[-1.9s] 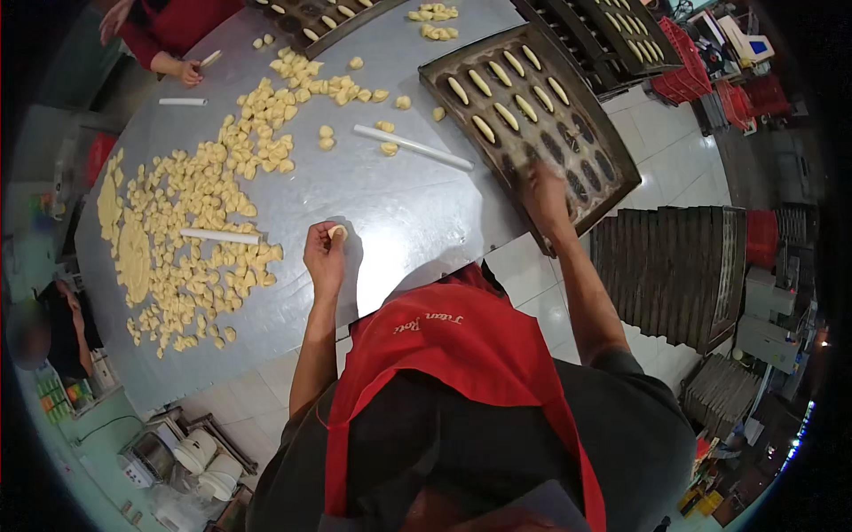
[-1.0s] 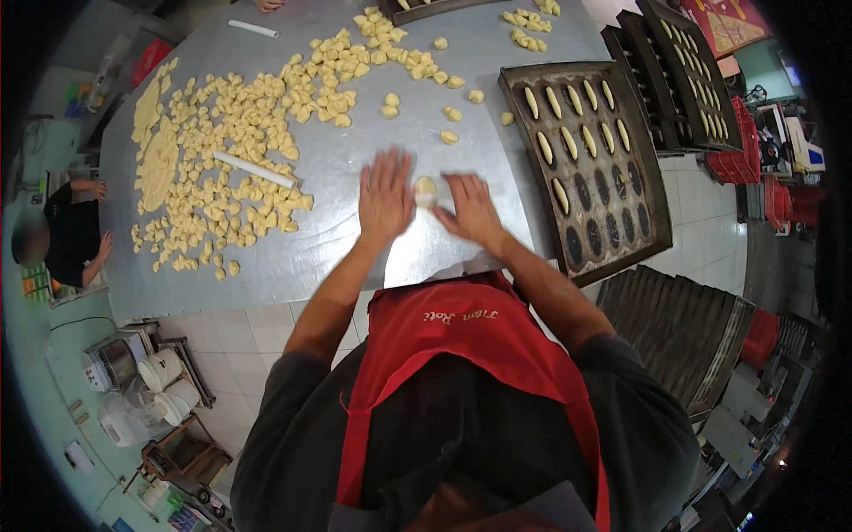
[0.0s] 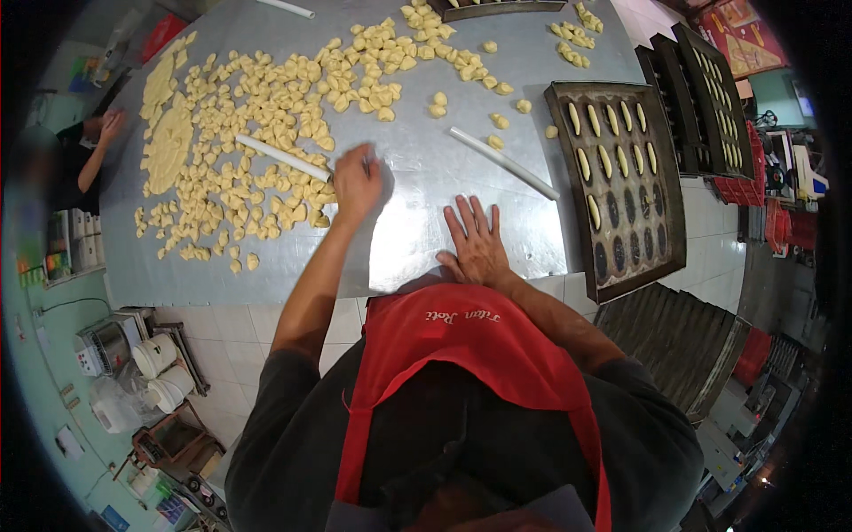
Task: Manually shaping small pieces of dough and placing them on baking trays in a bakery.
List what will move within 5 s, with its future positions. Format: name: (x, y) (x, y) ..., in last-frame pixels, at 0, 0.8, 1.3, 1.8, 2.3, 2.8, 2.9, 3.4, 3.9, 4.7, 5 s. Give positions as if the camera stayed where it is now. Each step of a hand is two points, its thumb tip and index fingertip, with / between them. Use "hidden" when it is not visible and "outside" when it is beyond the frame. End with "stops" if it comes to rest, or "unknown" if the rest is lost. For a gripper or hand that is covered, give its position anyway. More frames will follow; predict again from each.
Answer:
white rolling pin: (505, 162) (505, 162) (502, 157) (486, 191) (508, 164) (508, 164) (508, 164) (508, 164) (508, 164) (482, 193) (498, 166)
dough piece 1: (473, 239) (592, 178) (614, 207) stops
dough piece 2: hidden (385, 198) (473, 194) (473, 190) (477, 207) (480, 224) (477, 227) (470, 215) (631, 204) stops
dough piece 3: hidden hidden hidden hidden hidden hidden hidden (383, 174) (420, 200) (471, 192) (481, 206)
left hand: (376, 161)/(369, 148) (393, 199)/(387, 191) (468, 198)/(472, 179) (452, 155)/(442, 119) (473, 219)/(468, 188) (387, 161)/(380, 150) (369, 125)/(356, 120) (394, 173)/(384, 167) (421, 198)/(417, 190) (452, 182)/(444, 145) (475, 212)/(478, 182)
right hand: (442, 252)/(450, 209) (592, 196)/(601, 187) (510, 180)/(517, 157) (484, 180)/(490, 156) (488, 212)/(476, 186) (447, 229)/(454, 189) (441, 220)/(452, 177) (482, 221)/(480, 206) (631, 212)/(644, 201) (481, 196)/(486, 177) (491, 197)/(493, 183)

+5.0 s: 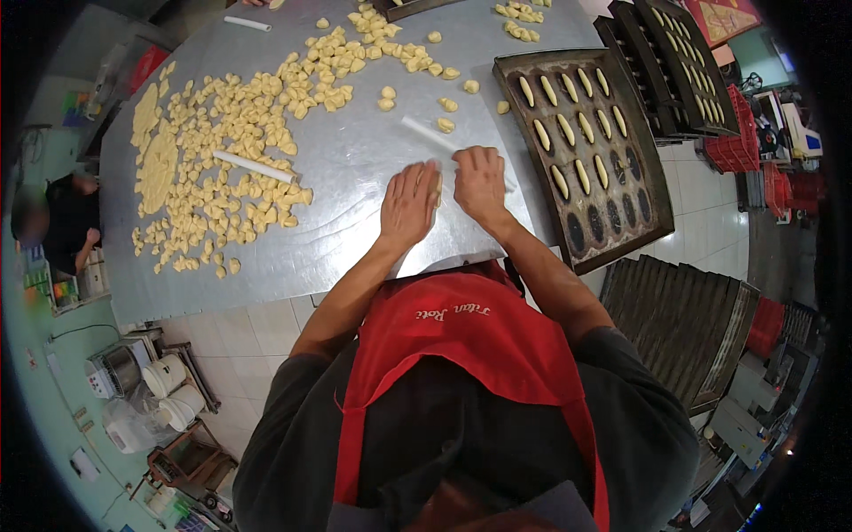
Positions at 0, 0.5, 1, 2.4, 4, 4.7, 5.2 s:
white rolling pin: (455, 150) (463, 146) (463, 146) (444, 197) (471, 151) (471, 151) (464, 160)
dough piece 3: (438, 190) (412, 181) (426, 207) (616, 164) stops
dough piece 4: hidden hidden (334, 115) (431, 191) (428, 208) (637, 172) (631, 160)
dough piece 5: hidden hidden hidden (341, 185) (344, 200) (375, 192) (429, 186)
left hand: (435, 198)/(434, 167) (402, 191)/(402, 180) (344, 112)/(331, 112) (420, 192)/(401, 155) (354, 199)/(344, 195) (376, 194)/(371, 188) (424, 203)/(424, 181)
right hand: (452, 182)/(452, 167) (412, 174)/(409, 148) (405, 200)/(410, 170) (451, 203)/(442, 183) (421, 213)/(421, 181) (646, 176)/(655, 167) (466, 177)/(465, 162)

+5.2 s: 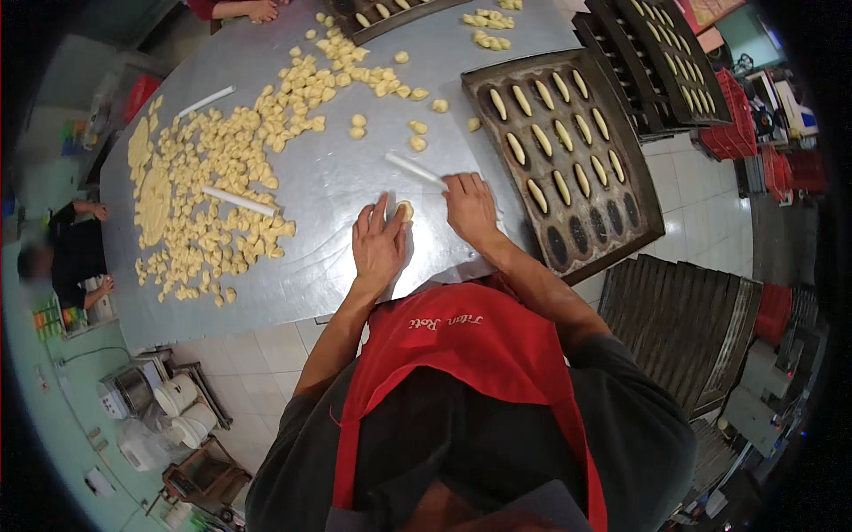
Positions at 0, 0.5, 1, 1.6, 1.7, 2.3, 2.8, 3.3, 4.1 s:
white rolling pin: (439, 181) (418, 227) (422, 169) (422, 169) (422, 169) (422, 169) (426, 172) (393, 207) (447, 168)
dough piece 5: (405, 210) (401, 209) (401, 215) (388, 179) (395, 202) (559, 232) (556, 240) stops
dough piece 6: (357, 132) (357, 132) (357, 132) (362, 133) (362, 137) (334, 224) (399, 216) (386, 220) (391, 234)
left hand: (402, 227)/(401, 205) (397, 232)/(387, 198) (406, 248)/(403, 226) (369, 138)/(357, 130) (373, 142)/(361, 138) (343, 217)/(338, 216) (401, 219)/(394, 208) (365, 189)/(344, 159) (403, 262)/(395, 239)
right hand: (443, 197)/(441, 182) (427, 233)/(426, 211) (421, 229)/(414, 215) (364, 197)/(370, 162) (372, 209)/(377, 178) (555, 237)/(561, 230) (436, 186)/(446, 167) (402, 210)/(394, 190) (410, 235)/(397, 216)

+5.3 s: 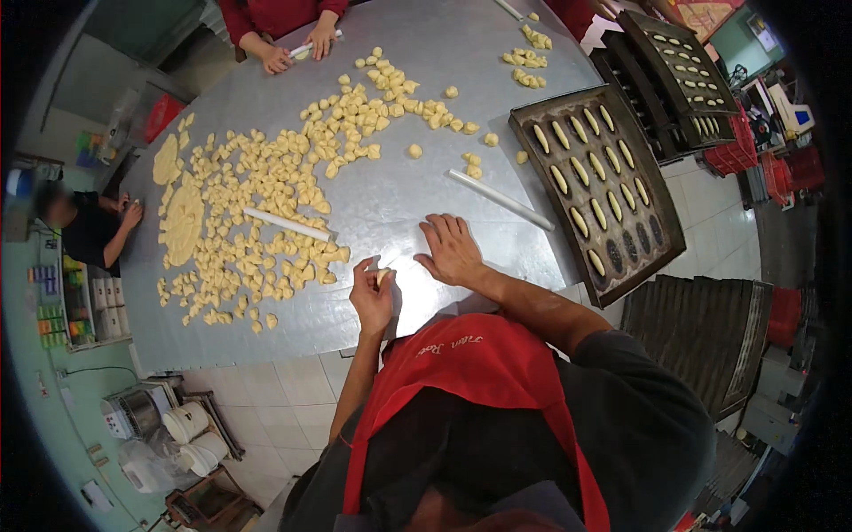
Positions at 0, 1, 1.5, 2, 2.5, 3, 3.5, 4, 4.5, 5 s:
white rolling pin: (501, 198) (501, 198) (501, 198) (501, 198) (499, 213) (478, 244) (492, 206) stops
dough piece 6: (450, 249) (458, 259) (516, 241) (610, 244) (616, 251) stops
dough piece 7: (381, 275) (379, 280) (401, 262) (417, 248) (461, 234) (458, 231) (460, 243) (467, 272) (452, 250) (672, 217)
dough piece 8: hidden hidden hidden hidden hidden hidden hidden hidden (392, 240) (385, 268)
left hand: (386, 271)/(380, 265) (382, 278)/(376, 266) (402, 262)/(387, 247) (418, 247)/(412, 236) (463, 255)/(460, 237) (448, 239)/(434, 206) (458, 270)/(455, 242) (339, 178)/(326, 167) (388, 242)/(384, 239) (382, 260)/(380, 252)
right hand: (418, 257)/(422, 222) (467, 265)/(459, 254) (522, 253)/(522, 241) (611, 254)/(616, 245) (497, 224)/(498, 207) (479, 257)/(481, 229) (477, 260)/(462, 238) (433, 276)/(439, 233) (456, 262)/(454, 236) (646, 231)/(657, 225)

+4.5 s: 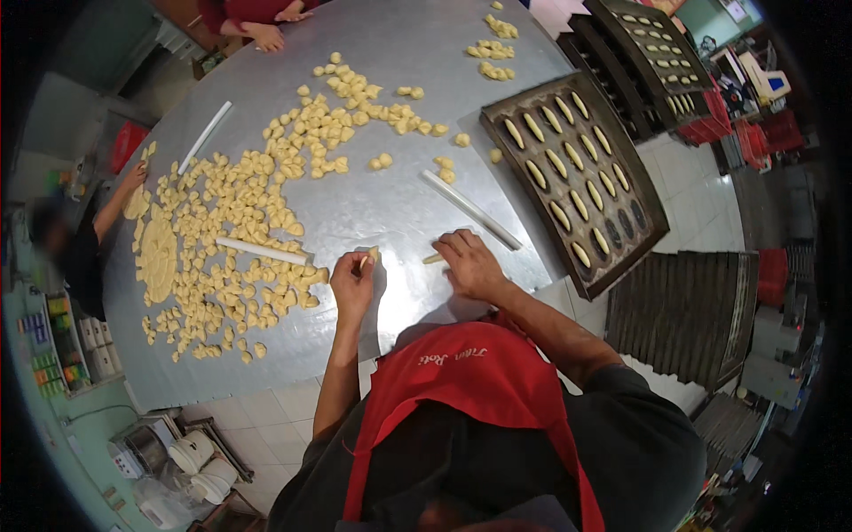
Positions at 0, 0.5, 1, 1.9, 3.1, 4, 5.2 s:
dough piece 7: (434, 258) (654, 202) (616, 227) stops
dough piece 8: (371, 254) (362, 283) (439, 241) (444, 252) (444, 263) (629, 219) (629, 219)
dough piece 9: hidden (377, 263) (377, 263) (377, 263) (378, 290) (434, 245) (444, 267)
left hand: (368, 256)/(363, 253) (364, 275)/(361, 267) (447, 262)/(444, 238) (440, 264)/(430, 237) (386, 287)/(376, 285) (435, 261)/(434, 242) (445, 302)/(443, 273)
right hand: (439, 269)/(434, 243) (629, 217)/(640, 210) (469, 216)/(470, 198) (460, 245)/(444, 231) (460, 266)/(453, 252) (466, 212)/(465, 195) (457, 270)/(450, 261)

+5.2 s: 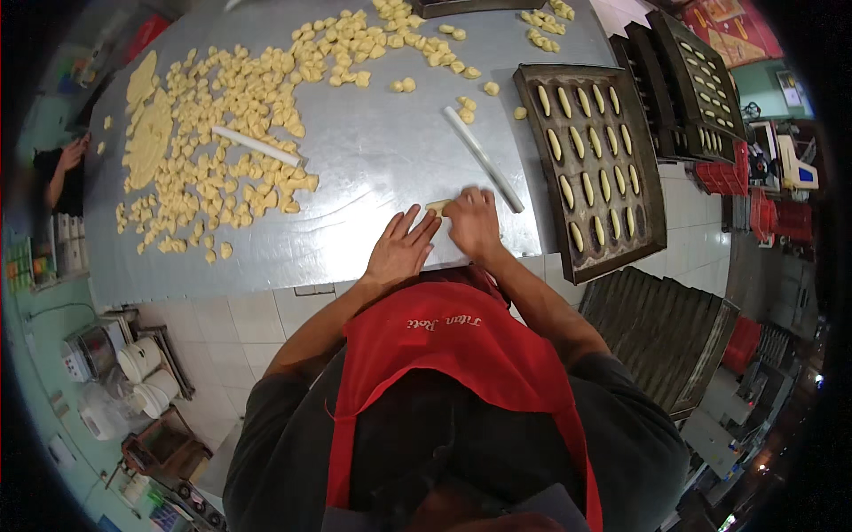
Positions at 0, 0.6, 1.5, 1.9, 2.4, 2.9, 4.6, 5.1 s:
baking tray with dough rolls: (591, 164) (591, 164) (591, 164) (610, 171) (633, 198) (746, 141) (773, 195) (773, 195)
empty baking tray with oval molds: (708, 359) (708, 359) (708, 359) (708, 359) (708, 359) (708, 359) (697, 354) (735, 357)
dough piece 9: (438, 207) (431, 169) (677, 220) (638, 211) (638, 211) (638, 211) hidden hidden
left hand: (429, 244)/(435, 213) (354, 223)/(346, 197) (342, 210)/(334, 190) (468, 196)/(455, 169) (563, 223)/(566, 178) (703, 109)/(692, 72) (697, 258)/(696, 232) (732, 354)/(753, 322)
right hand: (450, 215)/(445, 204) (398, 173)/(415, 133) (653, 221)/(662, 213) (640, 225)/(666, 216) (615, 297)/(621, 278) (745, 185)/(744, 186) (669, 397)/(670, 407) (667, 400)/(669, 393)

